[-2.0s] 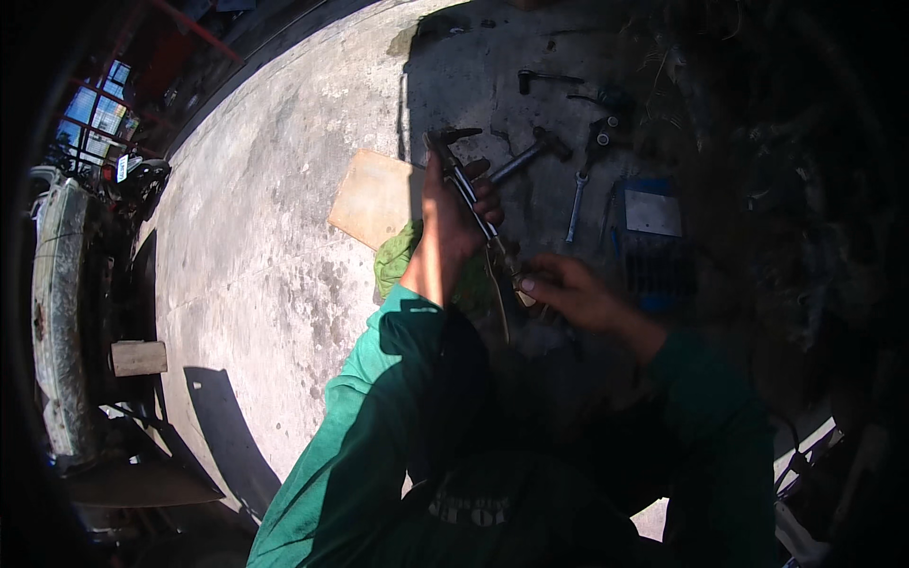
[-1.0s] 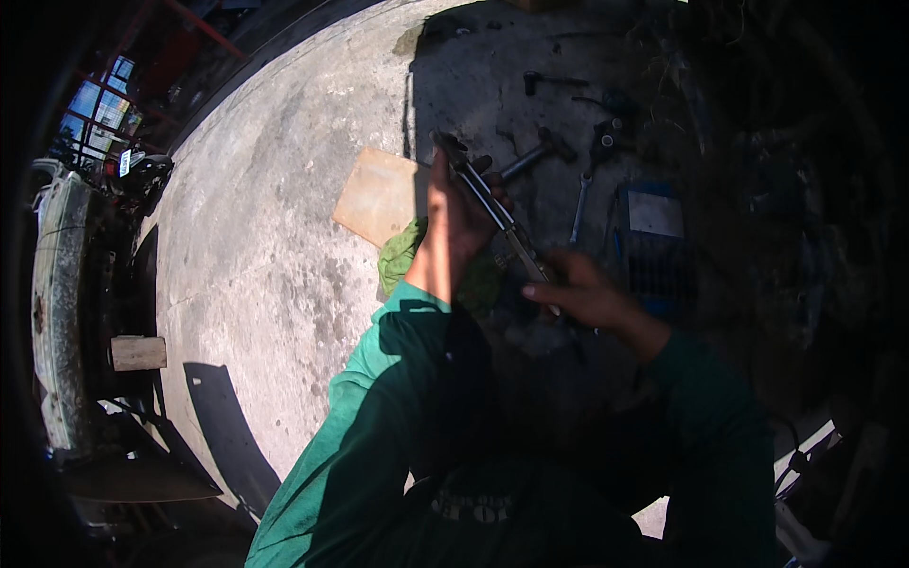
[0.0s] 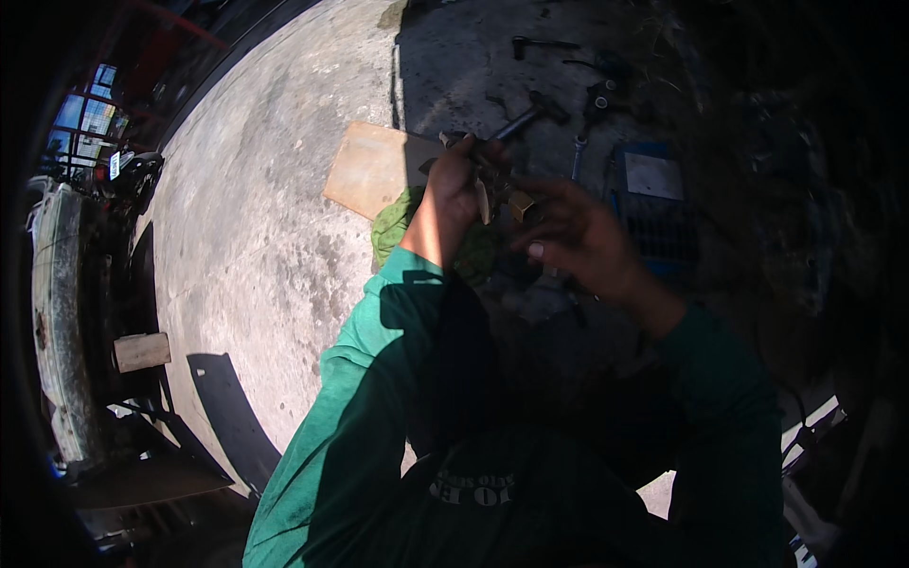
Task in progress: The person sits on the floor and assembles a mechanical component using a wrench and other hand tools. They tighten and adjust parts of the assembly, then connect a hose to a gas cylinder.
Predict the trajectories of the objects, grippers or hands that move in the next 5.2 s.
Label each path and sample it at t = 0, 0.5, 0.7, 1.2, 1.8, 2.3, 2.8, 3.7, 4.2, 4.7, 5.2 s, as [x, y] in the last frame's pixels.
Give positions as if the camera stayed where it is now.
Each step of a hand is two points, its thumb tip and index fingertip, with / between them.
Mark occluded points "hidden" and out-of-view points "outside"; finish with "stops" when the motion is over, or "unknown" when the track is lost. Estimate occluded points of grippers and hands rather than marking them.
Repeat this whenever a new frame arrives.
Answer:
metal cutting torch with brass fitting: [490, 177] [493, 160] [523, 188] [539, 203] [491, 153] [495, 173] [493, 176] [407, 206] [426, 221] [529, 255] [578, 244]
small knurled valve knob: hidden [501, 231] [512, 248] [527, 248] [509, 187] [513, 223] [508, 222] [440, 257] [468, 270] [556, 297] hidden
small silver wrench: [608, 180] [608, 180] [608, 180] [608, 180] [608, 180] [608, 180] [608, 180] [608, 180] [609, 173] [610, 213] [635, 284]
left hand: [470, 138]/[491, 140] [508, 140]/[496, 126] [536, 153]/[531, 149] [555, 167]/[553, 172] [480, 110]/[501, 114] [505, 135]/[506, 147] [491, 129]/[501, 140] [395, 156]/[408, 171] [414, 165]/[419, 195] [527, 203]/[528, 228] [580, 195]/[580, 217]
right hand: [532, 250]/[520, 186] [560, 197]/[561, 184] [576, 176]/[569, 168] [552, 201]/[554, 184] [551, 202]/[527, 176] [535, 207]/[543, 232] [542, 221]/[548, 233] [595, 295]/[602, 285] [590, 198]/[588, 195] [626, 218]/[602, 203] [636, 297]/[638, 292]

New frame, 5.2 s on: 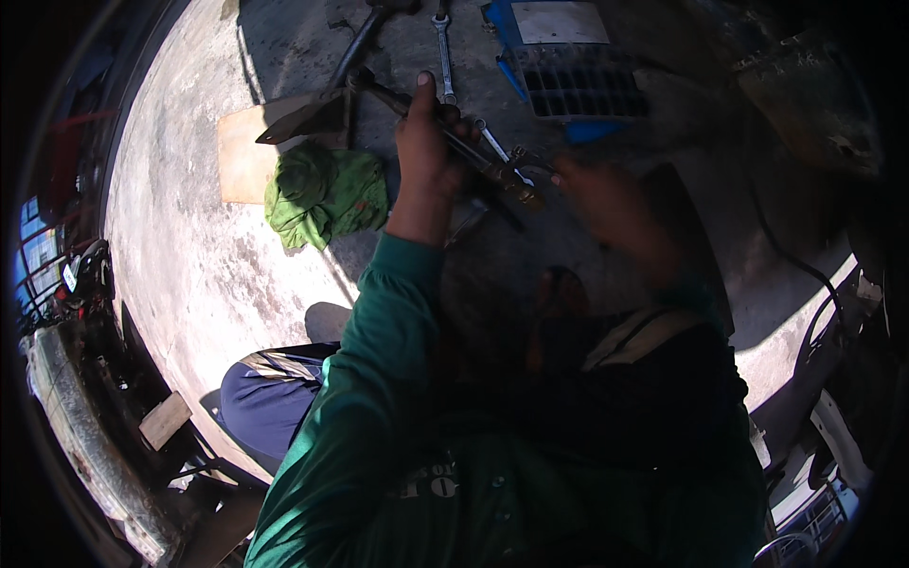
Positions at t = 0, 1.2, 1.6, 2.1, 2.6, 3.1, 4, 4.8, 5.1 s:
metal cutting torch with brass fitting: [447, 138] [417, 155] [391, 171] [393, 167] [402, 168] [401, 171] [417, 164] [522, 182] [536, 187]
small knurled valve knob: hidden hidden [435, 190] [445, 185] [453, 189] hidden hidden hidden hidden
small silver wrench: [534, 163] hidden [479, 124] stops
shiny combination wrench: [500, 149] [500, 149] [500, 149] [499, 141] [496, 153] [560, 145] [530, 183] [597, 224] [595, 226]
left hand: [423, 78]/[439, 105] [375, 104]/[399, 125] [330, 128]/[365, 145] [329, 120]/[364, 142] [343, 117]/[374, 140] [355, 120]/[380, 146] [359, 117]/[388, 140] [520, 141]/[528, 151] [531, 142]/[534, 151]
right hand: [558, 179]/[562, 171] [543, 179]/[527, 157] [507, 164]/[504, 162] [509, 163]/[508, 155] [500, 162]/[499, 158] [545, 159]/[549, 134] [557, 196]/[554, 182] [615, 253]/[612, 236] [609, 255]/[606, 235]

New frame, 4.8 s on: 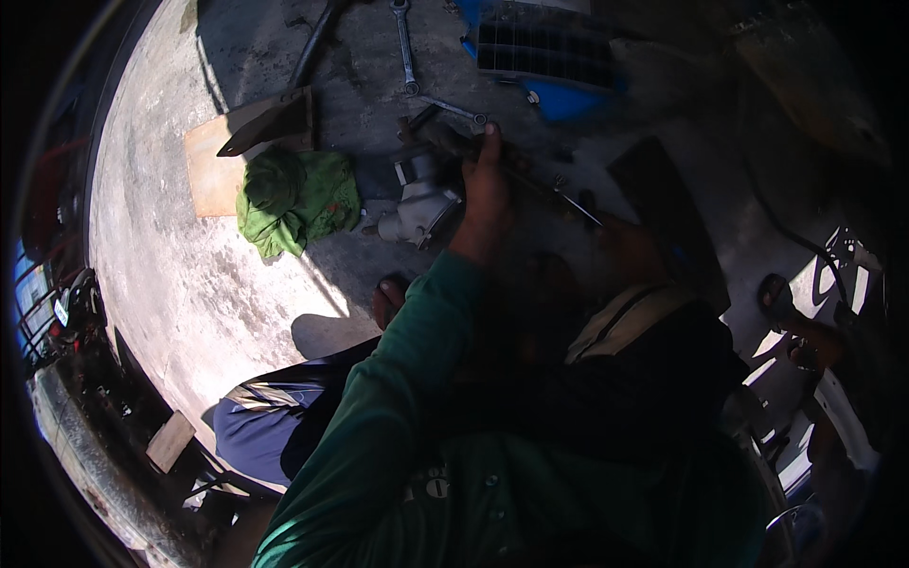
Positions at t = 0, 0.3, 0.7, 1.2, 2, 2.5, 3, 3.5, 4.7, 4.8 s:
metal cutting torch with brass fitting: [494, 166] [510, 170] [507, 163] [508, 167] [446, 145] [433, 145] [475, 150] [466, 148] stops
shiny combination wrench: [577, 206] [576, 207] [564, 206] hidden hidden [533, 166] hidden hidden hidden hidden
left hand: [488, 124]/[498, 134] [501, 124]/[506, 133] [488, 122]/[498, 131] [490, 101]/[501, 126] [410, 89]/[429, 114] [407, 73]/[422, 102] [496, 87]/[487, 121] [491, 91]/[480, 126] [493, 100]/[490, 133] [493, 101]/[489, 133]
right hand: [599, 232]/[594, 214] [593, 234]/[588, 213] [574, 231]/[583, 228] [582, 242]/[585, 232] [550, 260]/[546, 236] [573, 197]/[564, 184] [510, 215]/[512, 209] [499, 200]/[497, 203] [507, 228]/[502, 213] [506, 230]/[502, 215]

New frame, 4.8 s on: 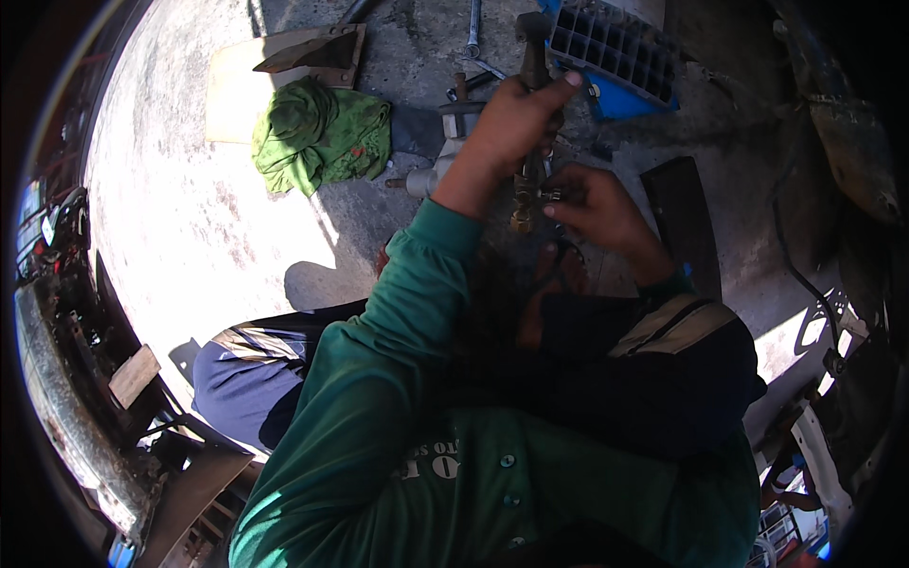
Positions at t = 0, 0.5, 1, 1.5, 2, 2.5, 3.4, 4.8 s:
metal cutting torch with brass fitting: [534, 122] [528, 118] [408, 37] outside [289, 12] outside outside outside
small knurled valve knob: [554, 195] [558, 191] [451, 129] [383, 70] [352, 83] [387, 90] [438, 75] [511, 44]
left hand: [576, 79]/[561, 109] [574, 53]/[555, 86] [454, 35]/[469, 41] outside outside outside outside outside
right hand: [548, 208]/[544, 192] [555, 206]/[553, 190] [442, 132]/[439, 82] [392, 90]/[417, 45] [374, 133]/[367, 57] [368, 120]/[399, 70] [415, 111]/[421, 54] [526, 48]/[494, 43]

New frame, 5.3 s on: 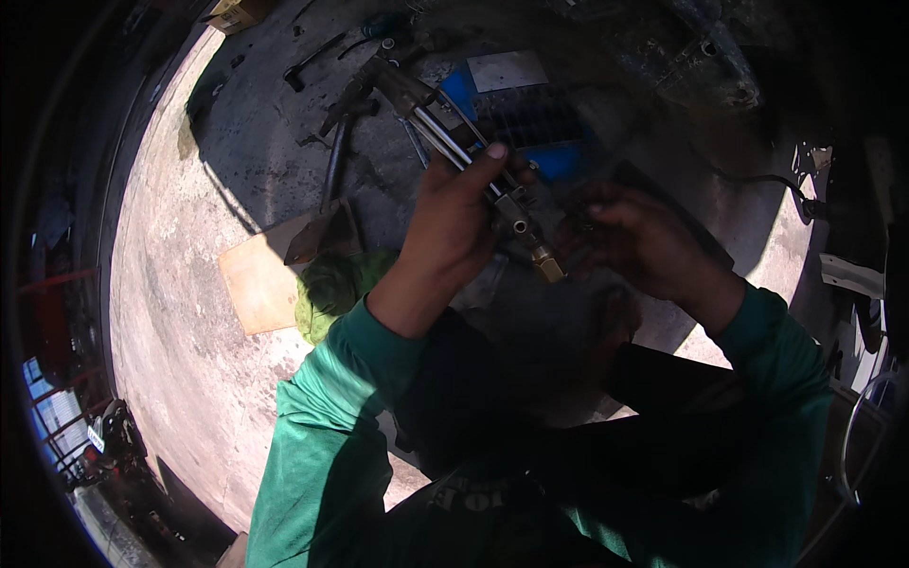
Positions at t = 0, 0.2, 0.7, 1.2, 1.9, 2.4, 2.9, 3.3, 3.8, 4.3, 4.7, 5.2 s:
metal cutting torch with brass fitting: [462, 156] [454, 177] [522, 193] [567, 263] [599, 274] [607, 288] [608, 284] [609, 282] [577, 230] [564, 213] [544, 264] [548, 271]
small knurled valve knob: [585, 216] [565, 240] hidden hidden hidden hidden hidden hidden [681, 228] [680, 238] [671, 230] [660, 217]
left hand: [498, 144]/[500, 142] [487, 166]/[493, 162] [529, 230]/[527, 226] [535, 290]/[552, 251] [587, 305]/[579, 277] [594, 317]/[592, 296] [596, 317]/[594, 296] [596, 315]/[595, 292] [585, 249]/[573, 236] [541, 226]/[563, 192] [538, 277]/[542, 262] [553, 286]/[550, 281]
right hand: [589, 205]/[565, 202] [547, 260]/[546, 245] [605, 254]/[599, 245] [635, 284]/[636, 280] [656, 241]/[659, 251] [663, 255]/[667, 267] [667, 258]/[662, 250] [670, 256]/[665, 254] [690, 243]/[666, 221] [683, 259]/[663, 231] [677, 248]/[658, 222] [667, 232]/[655, 202]

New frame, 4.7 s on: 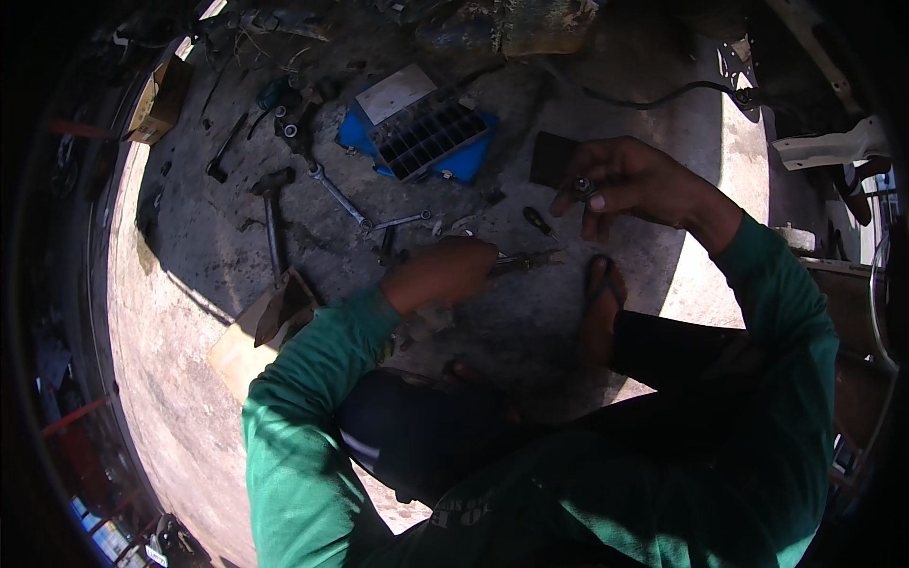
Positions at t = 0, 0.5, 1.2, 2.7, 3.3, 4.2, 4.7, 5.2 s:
small knurled valve knob: [582, 186] [567, 178] [570, 166] [568, 165] [567, 162] [561, 168] [566, 172] [565, 158]
left hand: [485, 280]/[486, 264] [513, 282]/[510, 278] [556, 201]/[556, 168] [561, 182]/[554, 157] [554, 179]/[550, 151] [546, 170]/[543, 156] [542, 162]/[539, 161] [544, 170]/[546, 149]
right hand: [593, 203]/[568, 184] [579, 190]/[559, 164] [578, 177]/[567, 154] [590, 161]/[557, 157] [586, 162]/[567, 148] [573, 182]/[569, 151] [571, 188]/[563, 155] [568, 176]/[569, 147]

